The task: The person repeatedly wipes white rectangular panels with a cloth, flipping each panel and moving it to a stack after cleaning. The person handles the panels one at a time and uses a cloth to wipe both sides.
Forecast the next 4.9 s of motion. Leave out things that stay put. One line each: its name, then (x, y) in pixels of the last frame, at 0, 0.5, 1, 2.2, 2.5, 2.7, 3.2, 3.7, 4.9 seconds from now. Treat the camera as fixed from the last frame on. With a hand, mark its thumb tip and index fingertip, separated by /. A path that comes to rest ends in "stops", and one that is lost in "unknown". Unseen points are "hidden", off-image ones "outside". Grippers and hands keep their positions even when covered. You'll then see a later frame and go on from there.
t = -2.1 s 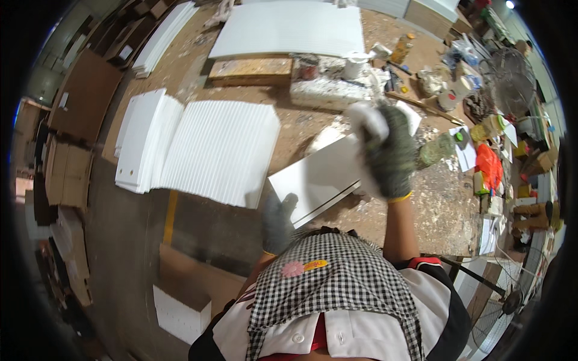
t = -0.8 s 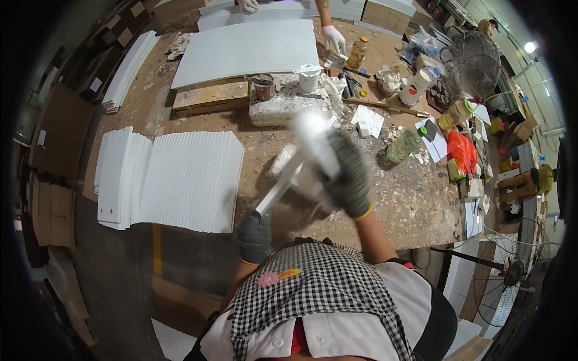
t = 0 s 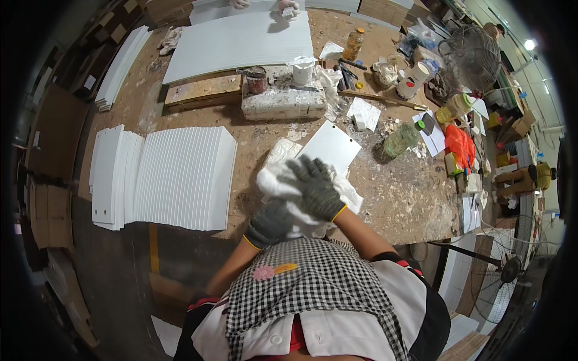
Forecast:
white rectangular panel with holes: (323, 155) (310, 173) (314, 162) (299, 178) (299, 178) (292, 180) (296, 180) (293, 180) (294, 184)
white wiping cloth: (291, 188) (337, 148) (316, 201) (364, 204) stops
small metal scraper blade: (303, 88) (303, 88) (303, 88) (309, 87) (307, 81) (310, 131) (306, 142) (310, 134) (305, 147)
left hand: (296, 216)/(293, 207) (291, 201)/(288, 193) (289, 195)/(282, 188) (253, 215)/(258, 210) (251, 215)/(257, 211) (255, 211)/(261, 207) (264, 210)/(267, 204) stops
right hand: (287, 195)/(281, 177) (347, 123)/(351, 125) (332, 203)/(319, 183) (316, 88)/(320, 89) (314, 92)/(319, 93) (314, 138)/(313, 135) (314, 151)/(310, 138) (316, 144)/(312, 133) (313, 154)/(310, 144)

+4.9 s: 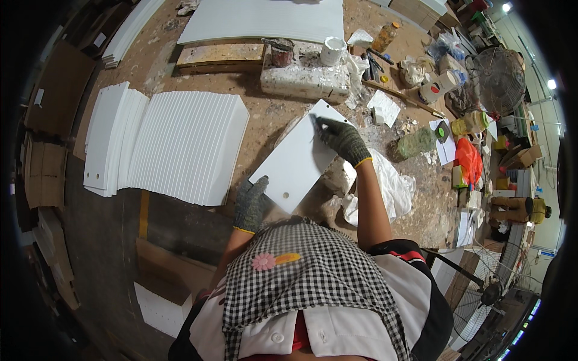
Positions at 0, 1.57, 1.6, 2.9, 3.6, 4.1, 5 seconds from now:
small metal scraper blade: (315, 123) (325, 107) (323, 110) (290, 142) (349, 132) (332, 115) (315, 112)
right hand: (323, 131)/(321, 120) (329, 121)/(324, 109) (330, 119)/(325, 106) (294, 141)/(308, 133) (355, 127)/(358, 119) (336, 119)/(333, 116) (317, 115)/(320, 112)

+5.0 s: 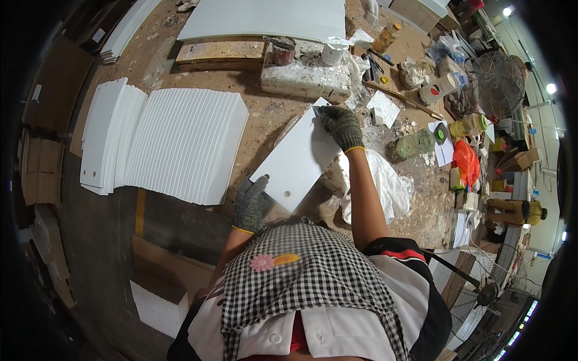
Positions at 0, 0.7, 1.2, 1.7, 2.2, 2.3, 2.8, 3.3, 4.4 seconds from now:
white rectangular panel with holes: (301, 156) (300, 156) (300, 156) (299, 154) (300, 157) (299, 157) (301, 155) (296, 152) (91, 170)
white wiping cloth: (384, 185) (384, 185) (384, 185) (384, 185) (384, 185) (384, 185) (384, 185) (368, 180) (315, 195)
small metal scraper blade: (318, 113) (309, 122) (302, 128) (324, 103) (332, 94) (333, 92) (341, 82) stops
left hand: (266, 184)/(268, 177) (264, 179)/(267, 175) (264, 179)/(267, 175) (264, 178)/(267, 176) (261, 178)/(265, 173) (261, 179)/(265, 174) (232, 172)/(254, 169) (272, 178)/(273, 169) (79, 207)/(81, 198)
right hand: (319, 116)/(321, 113) (312, 124)/(314, 123) (305, 130)/(307, 130) (324, 103)/(322, 98) (322, 112)/(317, 107) (324, 109)/(319, 103) (376, 123)/(375, 114) (390, 168)/(395, 158) (340, 160)/(340, 147)

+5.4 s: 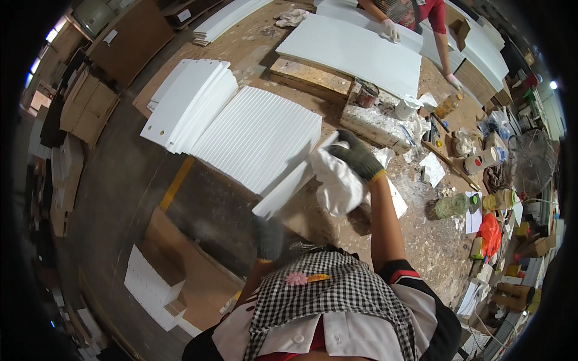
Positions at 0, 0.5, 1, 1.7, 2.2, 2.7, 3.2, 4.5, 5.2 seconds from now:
white rectangular panel with holes: (294, 180) (376, 168) (368, 175) (359, 195) (392, 179) (367, 195) (375, 185) (366, 188) (365, 189)
white wiping cloth: (338, 182) (349, 187) (368, 200) (391, 181) (367, 198) (412, 177) (371, 217) (407, 229) (407, 229)
small metal scraper blade: (407, 134) (407, 134) (407, 134) (407, 134) (407, 134) (407, 134) (407, 134) (353, 187) (348, 190)
left hand: (277, 215)/(265, 211) (337, 211)/(336, 199) (331, 209)/(334, 203) (347, 205)/(349, 185) (355, 211)/(359, 198) (339, 213)/(337, 199) (330, 189)/(343, 192) (326, 209)/(329, 205) (326, 222)/(330, 204)
right hand: (329, 150)/(337, 130) (334, 194)/(333, 183) (348, 212)/(343, 202) (382, 170)/(382, 160) (352, 196)/(353, 178) (421, 154)/(422, 153) (379, 231)/(377, 216) (355, 201)/(358, 189) (351, 202)/(354, 191)

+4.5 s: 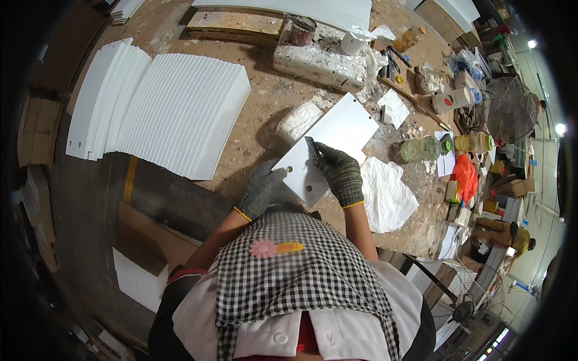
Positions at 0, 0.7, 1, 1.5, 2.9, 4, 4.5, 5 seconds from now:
small metal scraper blade: (312, 147) (307, 151) (309, 151) (309, 151) (303, 154) (319, 139) (299, 158) (304, 153)
left hand: (284, 176)/(286, 169) (286, 190)/(287, 169) stops
right hand: (318, 161)/(319, 146) (313, 164)/(315, 149) (314, 163)/(315, 151) (311, 168)/(312, 153) (311, 170)/(308, 152) (323, 152)/(325, 138) (307, 172)/(306, 159) (311, 165)/(312, 153)

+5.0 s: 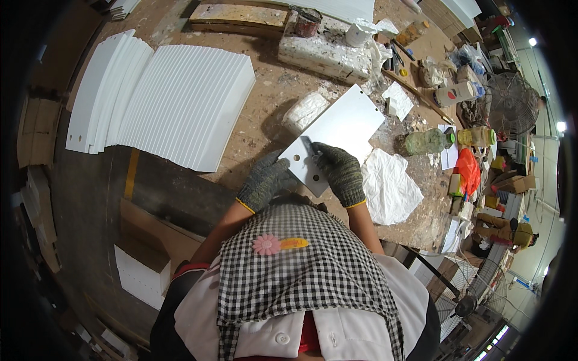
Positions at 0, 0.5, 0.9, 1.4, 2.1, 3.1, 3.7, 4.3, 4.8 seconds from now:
white rectangular panel with holes: (333, 137) (333, 136) (335, 135) (336, 141) (331, 121) (355, 145) (99, 131) (90, 95) (88, 90)
white wiping cloth: (391, 186) (391, 186) (391, 186) (391, 186) (400, 145) (401, 113) (381, 165) (345, 165) (290, 209)
small metal scraper blade: (309, 146) (308, 145) (343, 98) (372, 59) (362, 47) hidden hidden hidden hidden
left hand: (293, 180)/(290, 160) (292, 181)/(290, 160) (294, 184)/(298, 167) (293, 180)/(293, 169) (272, 143)/(286, 136) (351, 170)/(348, 153) (74, 199)/(77, 183) (62, 151)/(60, 147) (55, 148)/(58, 139)
right hand: (317, 158)/(317, 146) (319, 157)/(316, 146) (313, 165)/(310, 153) (373, 66)/(374, 60) (416, 147)/(425, 131) (397, 113)/(407, 101) (383, 157)/(388, 147) (362, 161)/(369, 157) (288, 191)/(292, 175)

